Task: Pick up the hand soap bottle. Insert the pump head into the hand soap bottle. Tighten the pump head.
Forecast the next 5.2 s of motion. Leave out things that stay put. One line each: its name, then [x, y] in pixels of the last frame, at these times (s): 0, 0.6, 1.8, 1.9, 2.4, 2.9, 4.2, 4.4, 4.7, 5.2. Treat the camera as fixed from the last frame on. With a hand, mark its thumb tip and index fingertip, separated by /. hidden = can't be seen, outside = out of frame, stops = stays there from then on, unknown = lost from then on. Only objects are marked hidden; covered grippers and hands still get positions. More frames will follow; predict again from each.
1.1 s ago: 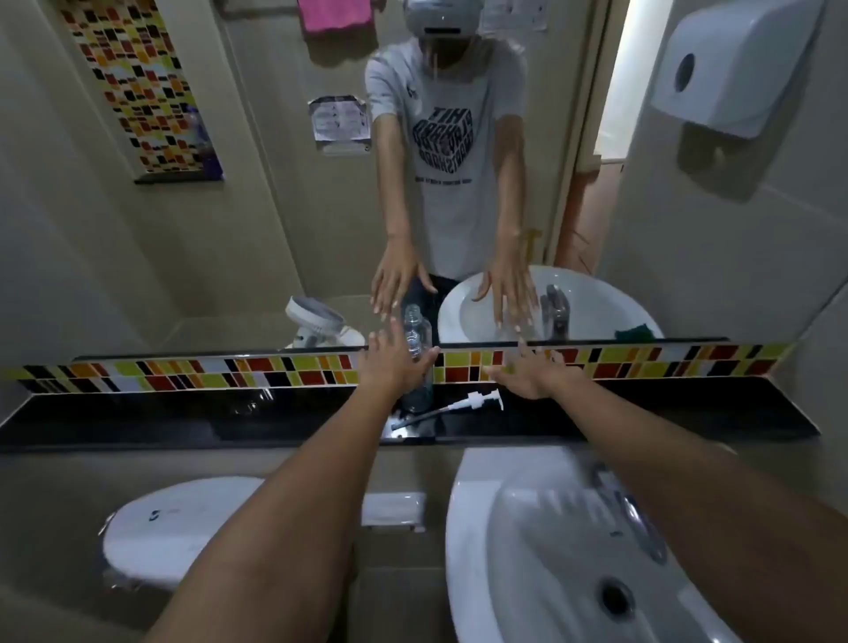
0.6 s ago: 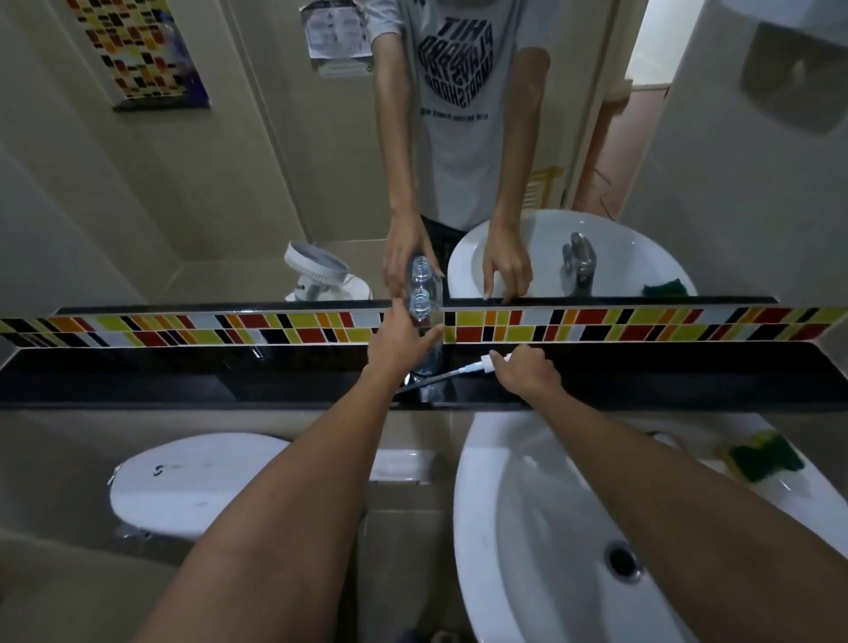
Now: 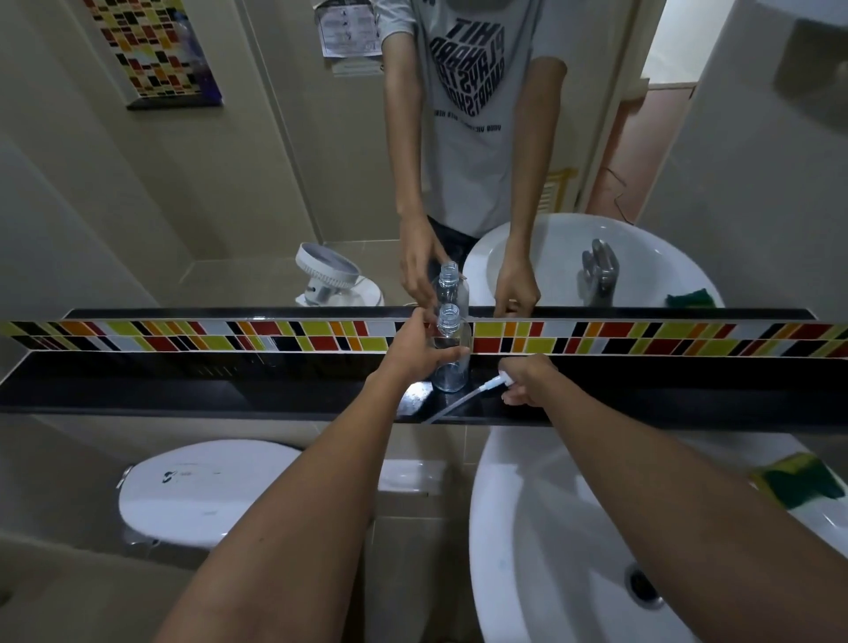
clear plastic soap bottle: [450, 354] [455, 365] [456, 371] stops
white pump head with tube: [501, 381] [540, 313] [482, 214] [481, 215] [486, 224] [491, 230] [456, 314] stops
left hand: [469, 350]/[440, 318] [466, 365]/[463, 337] [470, 368]/[461, 342] [470, 368]/[461, 342] [469, 366]/[458, 346] [469, 369]/[459, 345] [466, 371]/[452, 340] stops
right hand: [505, 379]/[513, 385] [529, 315]/[539, 323] [474, 214]/[484, 217] [472, 216]/[481, 219] [477, 225]/[487, 225] [482, 232]/[492, 227] [444, 331]/[463, 321] [445, 332]/[457, 313] [448, 329]/[456, 308] [436, 332]/[452, 307]

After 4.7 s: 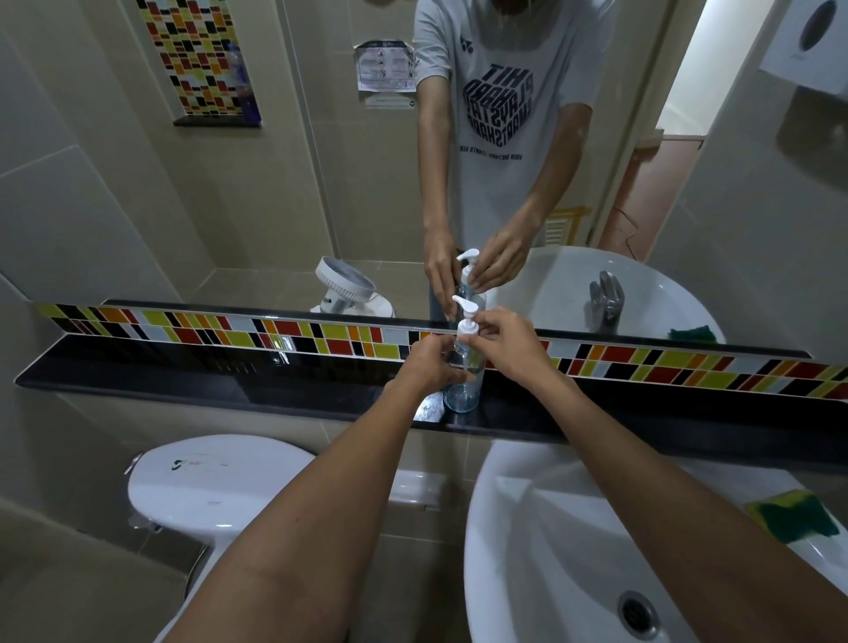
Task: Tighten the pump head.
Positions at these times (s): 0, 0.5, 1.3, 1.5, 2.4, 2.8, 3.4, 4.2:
right hand: [460, 338]/[468, 320] [449, 338]/[465, 318] [469, 339]/[483, 330] [452, 349]/[462, 319] [454, 346]/[461, 319] [463, 340]/[467, 317] [461, 333]/[468, 324] [473, 304]/[468, 305]

